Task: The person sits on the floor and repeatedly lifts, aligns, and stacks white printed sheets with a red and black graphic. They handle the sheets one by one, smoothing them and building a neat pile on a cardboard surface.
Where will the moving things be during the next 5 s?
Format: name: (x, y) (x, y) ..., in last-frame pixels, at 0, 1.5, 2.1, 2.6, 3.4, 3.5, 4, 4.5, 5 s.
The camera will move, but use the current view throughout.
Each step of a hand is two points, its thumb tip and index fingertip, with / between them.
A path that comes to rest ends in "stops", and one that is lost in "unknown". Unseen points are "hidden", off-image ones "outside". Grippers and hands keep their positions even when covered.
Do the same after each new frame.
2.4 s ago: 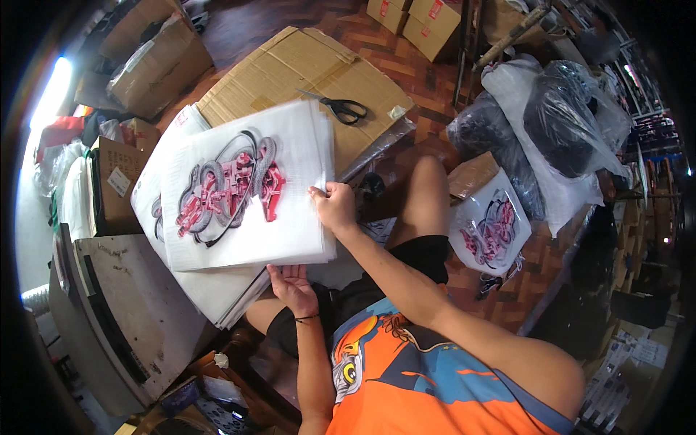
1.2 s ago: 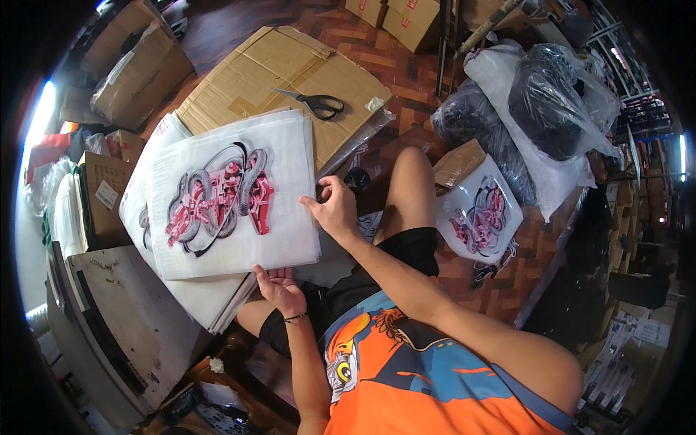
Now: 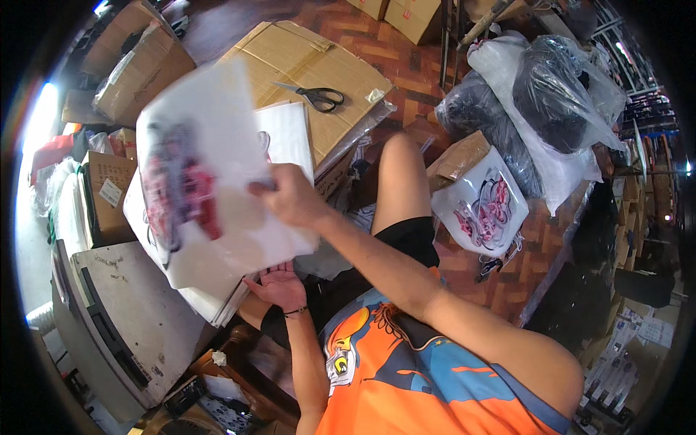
stack of white sheets with red and black graphic: (212, 185) (229, 190) (232, 190) (229, 193) (232, 192) (232, 194) (229, 193) stops
left hand: (245, 278)/(259, 249) (194, 253)/(207, 258) (206, 256)/(219, 272) (178, 206)/(153, 218) (169, 199)/(156, 207) (170, 198)/(157, 207) (171, 202)/(155, 212) (174, 195)/(155, 205) (167, 196)/(156, 202)
right hand: (253, 192)/(257, 185) (294, 191)/(305, 204) (308, 189)/(324, 189) (287, 181)/(300, 188) (288, 158)/(291, 161) (288, 159)/(291, 160) (284, 164)/(286, 161) (289, 162)/(292, 157) (292, 158)/(296, 152)

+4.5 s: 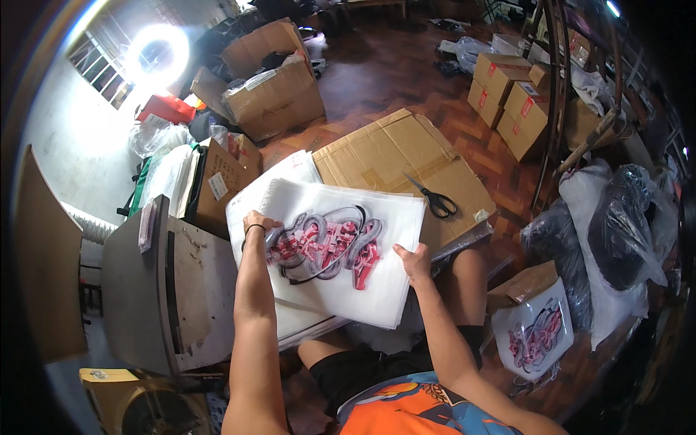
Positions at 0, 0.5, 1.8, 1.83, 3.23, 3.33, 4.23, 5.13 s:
stack of white sheets with red and black graphic: (335, 248) (333, 246) (318, 226) (315, 223) (322, 225) (325, 225) (334, 222) (363, 237)
left hand: (280, 224)/(258, 222) (275, 222)/(260, 220) (240, 272)/(230, 266) (238, 269)/(230, 264) (236, 268)/(231, 263) (236, 267)/(231, 263) (249, 264)/(239, 253) (231, 265)/(224, 259)
right hand: (395, 247)/(398, 243) (399, 244)/(402, 240) (418, 188)/(418, 185) (418, 185)/(418, 183) (424, 198)/(423, 195) (426, 193)/(424, 189) (435, 199)/(434, 190) (446, 188)/(442, 178)

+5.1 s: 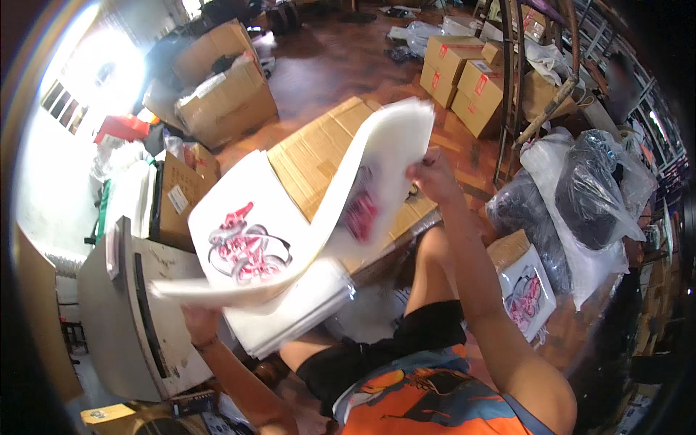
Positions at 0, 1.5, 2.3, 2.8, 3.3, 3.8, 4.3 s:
stack of white sheets with red and black graphic: (326, 228) (315, 260) stops
left hand: (200, 276)/(193, 271) (246, 265)/(231, 257) (249, 271)/(232, 259) stops
right hand: (404, 169)/(399, 160) (372, 204)/(378, 183) (309, 238)/(301, 200) (309, 221)/(307, 221) (307, 214)/(303, 211) stops

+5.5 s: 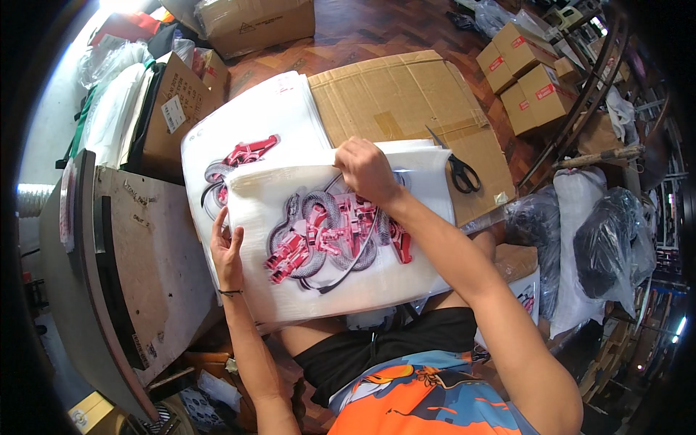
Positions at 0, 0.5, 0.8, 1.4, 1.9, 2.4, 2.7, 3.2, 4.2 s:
left hand: (243, 227)/(226, 207) (247, 230)/(226, 206) (247, 242)/(248, 234) (240, 241)/(246, 248) (243, 231)/(248, 230) (242, 231)/(247, 234) (241, 230)/(246, 227) (239, 230)/(237, 218) (241, 225)/(236, 210)
right hand: (342, 166)/(344, 166) (350, 168)/(341, 166) (346, 172)/(339, 160) (339, 173)/(334, 152) (338, 173)/(333, 154) (335, 170)/(333, 154) (332, 166)/(327, 160) (332, 164)/(330, 156) (360, 155)/(359, 134)

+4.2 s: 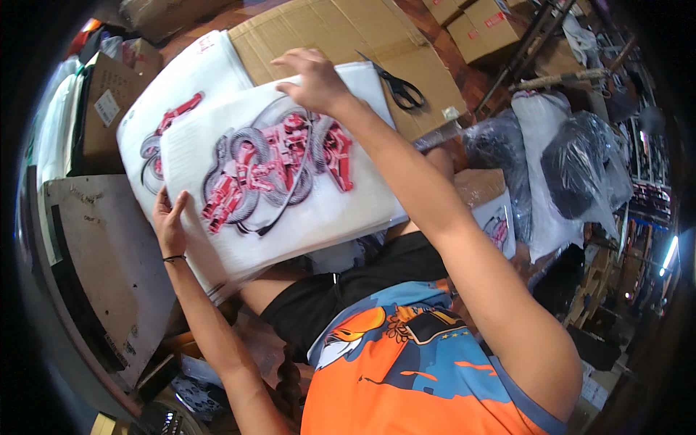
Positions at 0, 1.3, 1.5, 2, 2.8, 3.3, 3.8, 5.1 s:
stack of white sheets with red and black graphic: (277, 172) (298, 166) (296, 163) (296, 164) (327, 177) (311, 166) (299, 178) (286, 179)
left hand: (182, 193)/(175, 181) (350, 222)/(352, 185) (346, 222)/(352, 187) (337, 211)/(352, 189) (279, 177)/(266, 168) (190, 208)/(179, 201) unknown
right hand: (284, 90)/(280, 69) (382, 231)/(377, 222) (379, 229)/(375, 219) (377, 222)/(378, 216) (381, 200)/(375, 196) (376, 188)/(374, 187) (366, 133)/(372, 133) (361, 128)/(359, 124)

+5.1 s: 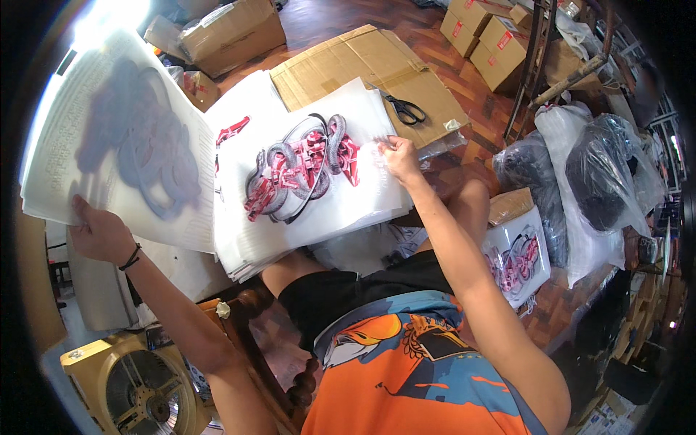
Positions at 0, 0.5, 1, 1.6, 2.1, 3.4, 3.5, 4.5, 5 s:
stack of white sheets with red and black graphic: (302, 171) (302, 169) (307, 175) (307, 173) (305, 167) (287, 171) (284, 170) (315, 164) (318, 164)
left hand: (76, 194)/(84, 202) (82, 192)/(91, 198) (73, 172)/(69, 179) (349, 214)/(351, 196) (280, 237)/(275, 210) (308, 244)/(344, 242) (302, 242)/(342, 233) (275, 208)/(268, 196) (294, 228)/(283, 212)
right hand: (379, 147)/(378, 145) (377, 145)/(378, 141) (330, 101)/(311, 116) (378, 152)/(382, 146) (374, 140)/(387, 139) (341, 136)/(334, 128) (331, 131)/(324, 122) (403, 169)/(411, 168) (396, 167)/(404, 156)

